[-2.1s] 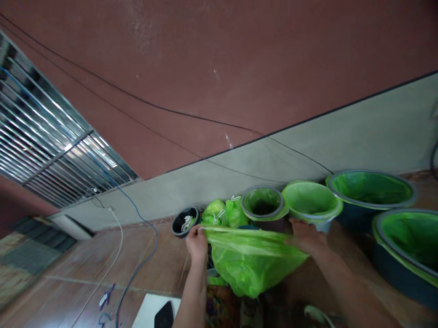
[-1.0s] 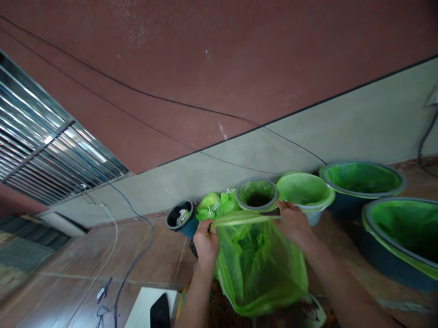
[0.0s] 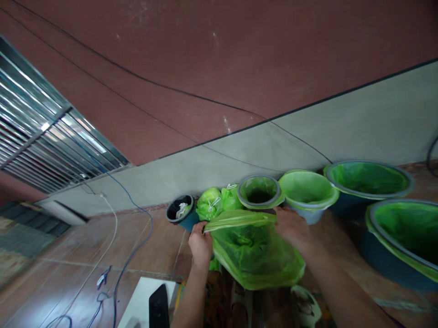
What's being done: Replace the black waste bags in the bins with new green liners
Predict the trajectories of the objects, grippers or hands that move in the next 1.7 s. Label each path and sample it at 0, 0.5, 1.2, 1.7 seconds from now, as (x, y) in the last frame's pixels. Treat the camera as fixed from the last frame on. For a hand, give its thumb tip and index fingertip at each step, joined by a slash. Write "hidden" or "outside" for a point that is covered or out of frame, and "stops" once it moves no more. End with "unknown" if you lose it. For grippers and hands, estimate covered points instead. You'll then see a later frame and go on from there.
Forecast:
green plastic bin liner: (253, 248) (260, 249) (243, 246) (266, 249)
left hand: (204, 233)/(207, 224) (220, 232)/(224, 224) (203, 232)/(205, 228) (229, 236)/(232, 231)
right hand: (277, 222)/(274, 213) (253, 218)/(247, 215) (260, 222)/(261, 199) (241, 228)/(235, 227)

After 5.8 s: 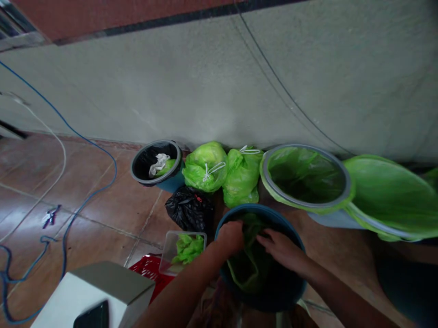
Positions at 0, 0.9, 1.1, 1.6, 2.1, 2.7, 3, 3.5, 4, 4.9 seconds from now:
green plastic bin liner: (250, 255) (266, 260) (264, 260) (274, 267) (273, 268) (273, 262) (271, 252) (272, 246) (268, 250) (263, 256)
right hand: (256, 237)/(256, 239) (340, 297)/(342, 282) (315, 264)/(311, 244) (295, 232)/(295, 244) (289, 227)/(282, 224) (293, 222)/(288, 225) (288, 217)/(284, 221) (279, 209)/(272, 209) (300, 234)/(294, 235) (308, 270)/(300, 263)

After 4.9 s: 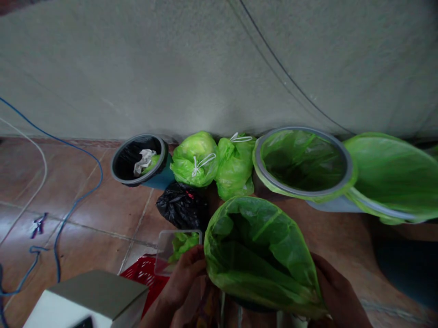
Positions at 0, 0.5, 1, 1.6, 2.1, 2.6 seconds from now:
green plastic bin liner: (259, 253) (248, 227) (248, 224) (249, 228) (249, 225) (249, 218)
blue waste bin: (257, 255) (248, 233) (248, 230) (250, 233) (249, 229) hidden
left hand: (212, 263)/(217, 254) (207, 244)/(209, 231) (206, 244)/(211, 240) (222, 263)/(219, 243) (210, 243)/(207, 237) (270, 265)/(267, 246)
right hand: (307, 265)/(298, 256) (292, 242)/(284, 228) (303, 257)/(290, 246) (284, 273)/(280, 256) (289, 259)/(288, 250) unknown

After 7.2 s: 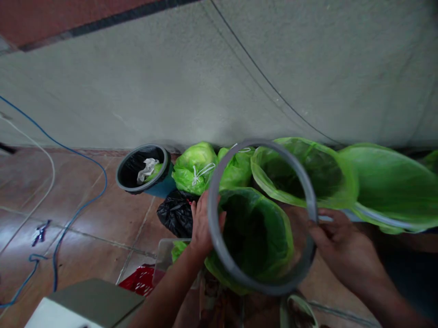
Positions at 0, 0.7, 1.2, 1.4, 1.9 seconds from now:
green plastic bin liner: (250, 238) (240, 242) stops
gray bin rim ring: hidden (247, 239) (245, 238) (246, 239) (244, 251)
left hand: (222, 212)/(219, 197) (208, 221)/(206, 215) (203, 223)/(202, 216) (203, 224)/(203, 218) (206, 213)/(204, 203)

